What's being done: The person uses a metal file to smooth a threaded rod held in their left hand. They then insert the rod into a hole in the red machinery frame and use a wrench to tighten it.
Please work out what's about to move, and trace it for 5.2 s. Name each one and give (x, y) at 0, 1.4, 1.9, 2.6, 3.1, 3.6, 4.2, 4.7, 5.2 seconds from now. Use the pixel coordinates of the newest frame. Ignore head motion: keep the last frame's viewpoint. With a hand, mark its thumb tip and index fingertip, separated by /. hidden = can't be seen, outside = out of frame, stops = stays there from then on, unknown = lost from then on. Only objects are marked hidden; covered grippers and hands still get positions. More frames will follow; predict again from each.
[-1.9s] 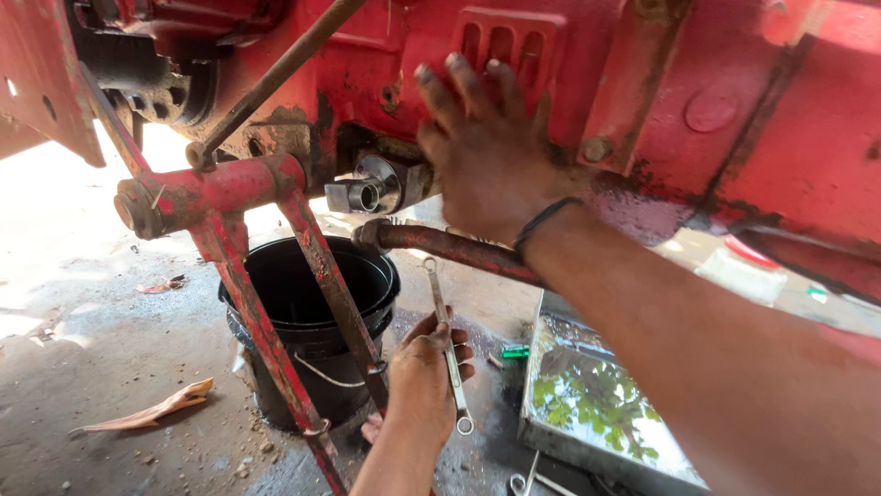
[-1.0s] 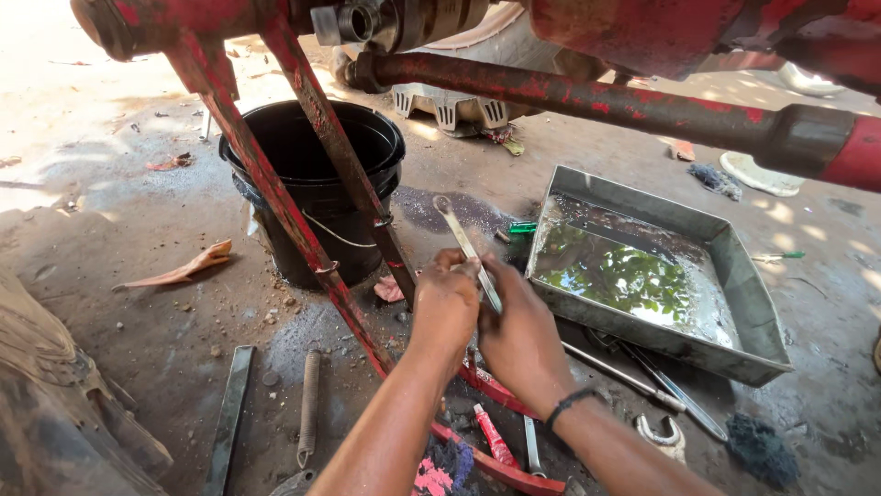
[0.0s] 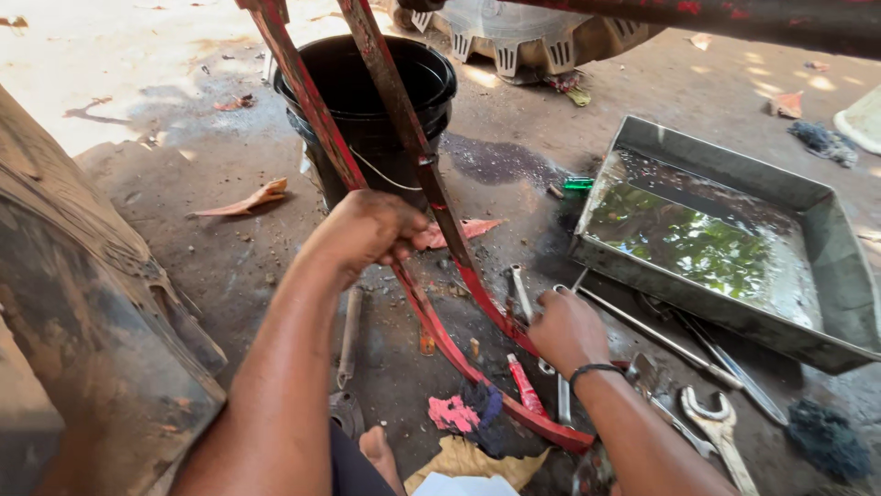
silver double-ended ring wrench: (529, 314) (528, 293) stops
rusty threaded rod (coil spring): (350, 335) hidden hidden (464, 157) (491, 184) (476, 173) (474, 187) (474, 197) (467, 222)
flat metal file with orange handle: (427, 335) (427, 335) (427, 335) (428, 333) (429, 332) hidden hidden hidden (522, 207)
left hand: (413, 219)/(424, 227) (351, 307)/(335, 303) (356, 301)/(347, 290) (483, 180)/(470, 192) (490, 199)/(490, 219) (474, 190)/(473, 201) (468, 201)/(471, 222) (465, 206)/(466, 236) (460, 239)/(457, 245)
right hand: (541, 316)/(543, 305) (513, 310)/(528, 277) (510, 316)/(512, 310) (448, 315)/(456, 317) (434, 299)/(438, 288) (437, 304)/(452, 291) (429, 305)/(439, 307) (426, 306)/(437, 311) (523, 236)/(522, 220)

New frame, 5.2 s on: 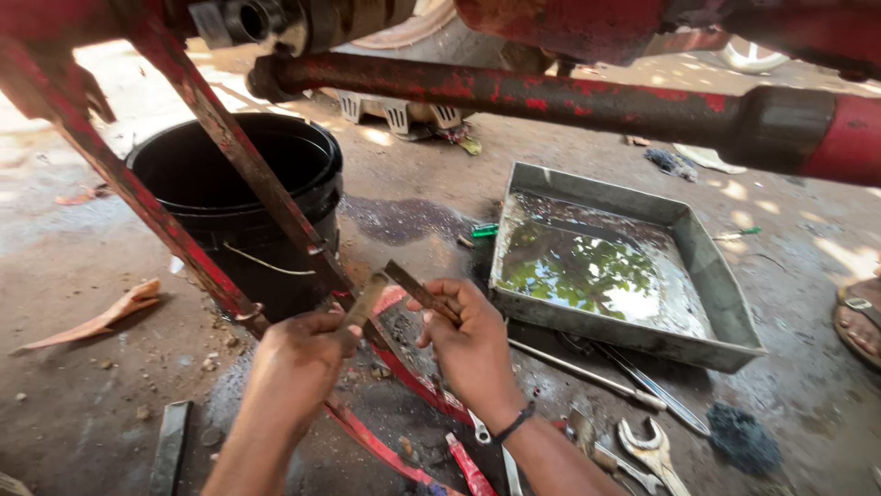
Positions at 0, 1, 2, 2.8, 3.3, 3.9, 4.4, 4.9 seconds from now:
rusty threaded rod (coil spring): (361, 309) (342, 319) (324, 320) (318, 317) (319, 312) (319, 319) (327, 320) (319, 322)
flat metal file with orange handle: (417, 289) (372, 292) (346, 326) (342, 321) (346, 298) (361, 312) (330, 326) (369, 317)
left hand: (354, 330)/(353, 335) (320, 338)/(310, 337) (308, 318)/(318, 336) (282, 282)/(311, 329) (299, 293)/(320, 328) (289, 287)/(301, 373) (294, 290)/(320, 339) (298, 296)/(319, 329)
right hand: (426, 314)/(422, 295) (371, 311)/(373, 317) (355, 339)/(350, 339) (351, 322)/(347, 339) (359, 322)/(358, 323) (373, 327)/(373, 330) (360, 347)/(360, 347) (373, 336)/(373, 335)

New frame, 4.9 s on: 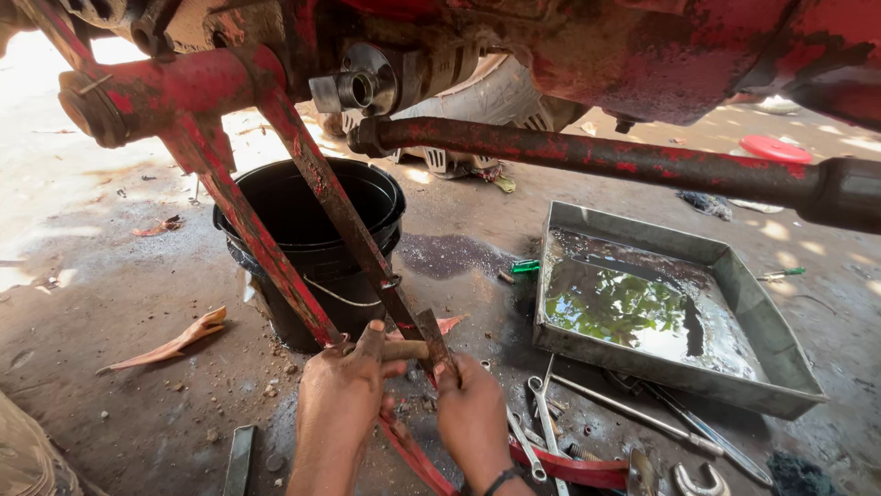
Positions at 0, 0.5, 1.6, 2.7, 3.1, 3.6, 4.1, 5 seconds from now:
flat metal file with orange handle: (438, 349) (409, 349) (442, 355) (411, 365) (418, 355) (427, 349) (424, 334) (414, 262)
left hand: (377, 327)/(392, 359) (389, 337)/(383, 378) (382, 335)/(374, 394) (382, 327)/(386, 360) (387, 320)/(391, 380) (386, 322)/(392, 387) (382, 330)/(400, 371) (383, 328)/(396, 375)
right hand: (438, 367)/(436, 366) (424, 380)/(422, 333) (442, 375)/(445, 346) (427, 385)/(431, 351) (434, 373)/(434, 347) (440, 366)/(439, 349) (432, 352)/(426, 337) (429, 279)/(430, 263)

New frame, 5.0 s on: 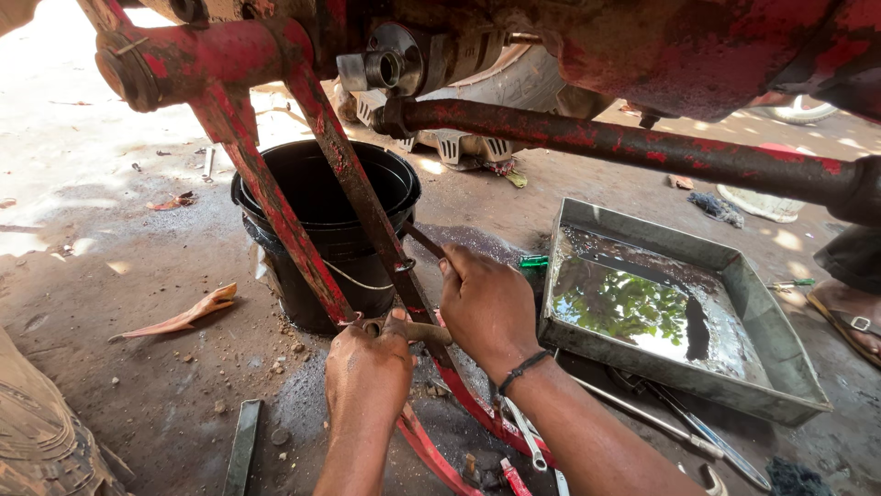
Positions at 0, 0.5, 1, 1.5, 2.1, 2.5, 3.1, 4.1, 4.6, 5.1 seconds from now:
rusty threaded rod (coil spring): (416, 332) (403, 317) (398, 322) (404, 325) (416, 337) (427, 342) (452, 336) (450, 343) (451, 344) (435, 341)
flat metal file with orange handle: (429, 245) (406, 279) (411, 297) (427, 326) (450, 343) (453, 345) (488, 336) (482, 354) (505, 355) (456, 349)
left hand: (395, 309)/(406, 357) (394, 303)/(408, 325) (415, 301)/(396, 326) (412, 306)/(403, 335) (400, 326)/(413, 333) (427, 333)/(434, 344) (472, 326)/(458, 324) (444, 327)/(421, 330) (440, 326)/(417, 332) (432, 318)/(424, 324)
right hand: (444, 263)/(446, 247) (425, 295)/(423, 286) (423, 331)/(425, 322) (434, 337)/(430, 324) (462, 357)/(458, 338) (470, 370)/(466, 335) (504, 367)/(494, 333) (493, 379)/(487, 363) (503, 372)/(494, 364) (479, 384)/(470, 349)

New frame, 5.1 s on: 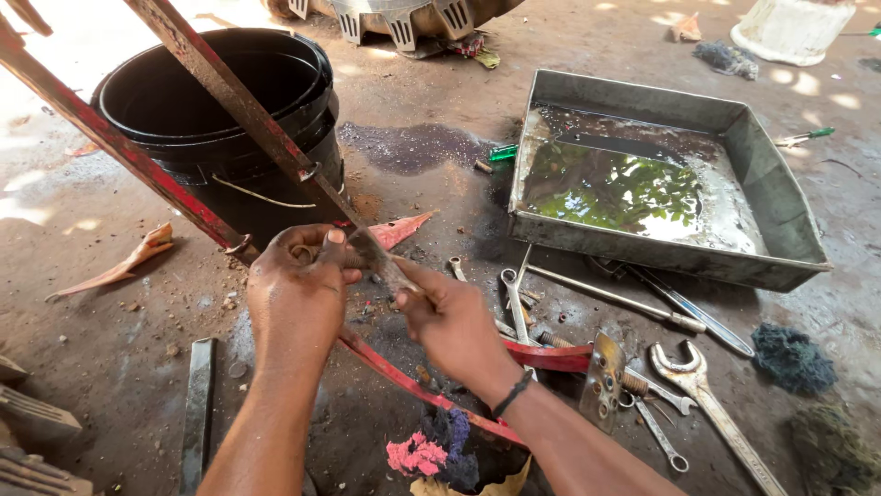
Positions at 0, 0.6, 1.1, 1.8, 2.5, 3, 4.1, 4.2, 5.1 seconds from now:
flat metal file with orange handle: (384, 265) (430, 264) (421, 257) (404, 265) (392, 259) (403, 261) (410, 264) (429, 263) (424, 270)
left hand: (339, 232)/(337, 240) (334, 246)/(329, 236) (340, 239)/(328, 251) (340, 237)/(326, 246) (345, 232)/(321, 252) (337, 241)/(312, 241) (344, 248)/(328, 245) (343, 245)/(324, 246) (336, 243)/(331, 249)
right hand: (412, 297)/(403, 262) (426, 280)/(419, 266) (427, 293)/(414, 268) (411, 295)/(407, 258) (415, 293)/(404, 258) (421, 290)/(410, 251) (427, 291)/(420, 256) (437, 286)/(434, 252) (440, 296)/(437, 262)

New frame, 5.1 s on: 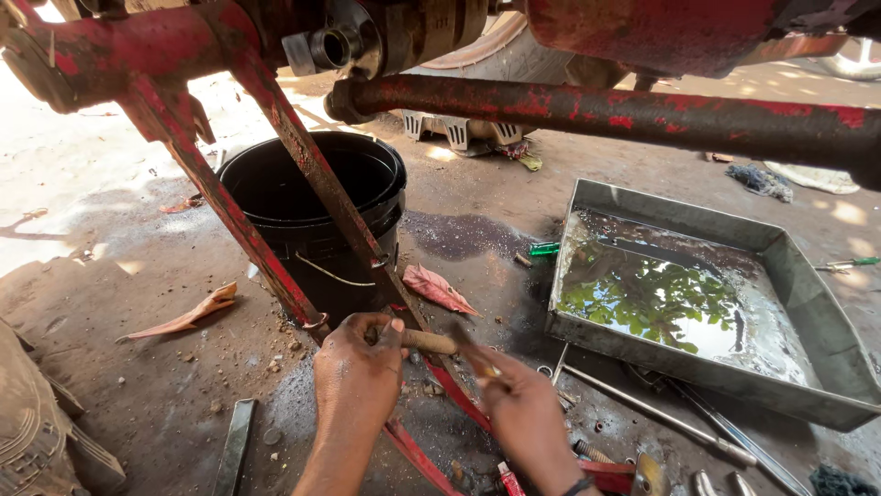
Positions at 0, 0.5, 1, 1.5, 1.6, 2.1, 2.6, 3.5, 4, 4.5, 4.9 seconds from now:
rusty threaded rod (coil spring): (414, 339) (416, 336) (412, 341) (418, 337) (420, 335) (421, 332) (422, 321) (423, 334) (423, 333) (420, 331) (420, 322)
flat metal file with orange handle: (472, 353) (489, 360) (472, 360) (453, 349) (458, 352) (447, 336) (457, 333) (468, 356) (461, 353) (461, 344) (469, 336)
left hand: (398, 322)/(391, 326) (399, 313)/(387, 326) (394, 310)/(385, 335) (410, 325)/(404, 337) (409, 320)/(400, 326) (412, 315)/(401, 310) (410, 313)/(395, 302) (408, 324)/(392, 318) (414, 325)/(399, 318) (405, 319)/(393, 307) (402, 295)/(385, 296)
right hand: (487, 381)/(485, 345) (492, 377)/(488, 347) (481, 386)/(482, 354) (463, 389)/(463, 342) (470, 389)/(471, 344) (471, 383)/(460, 340) (478, 374)/(468, 336) (483, 382)/(471, 346) (481, 381)/(470, 346) (482, 384)/(476, 347) (492, 366)/(482, 335)

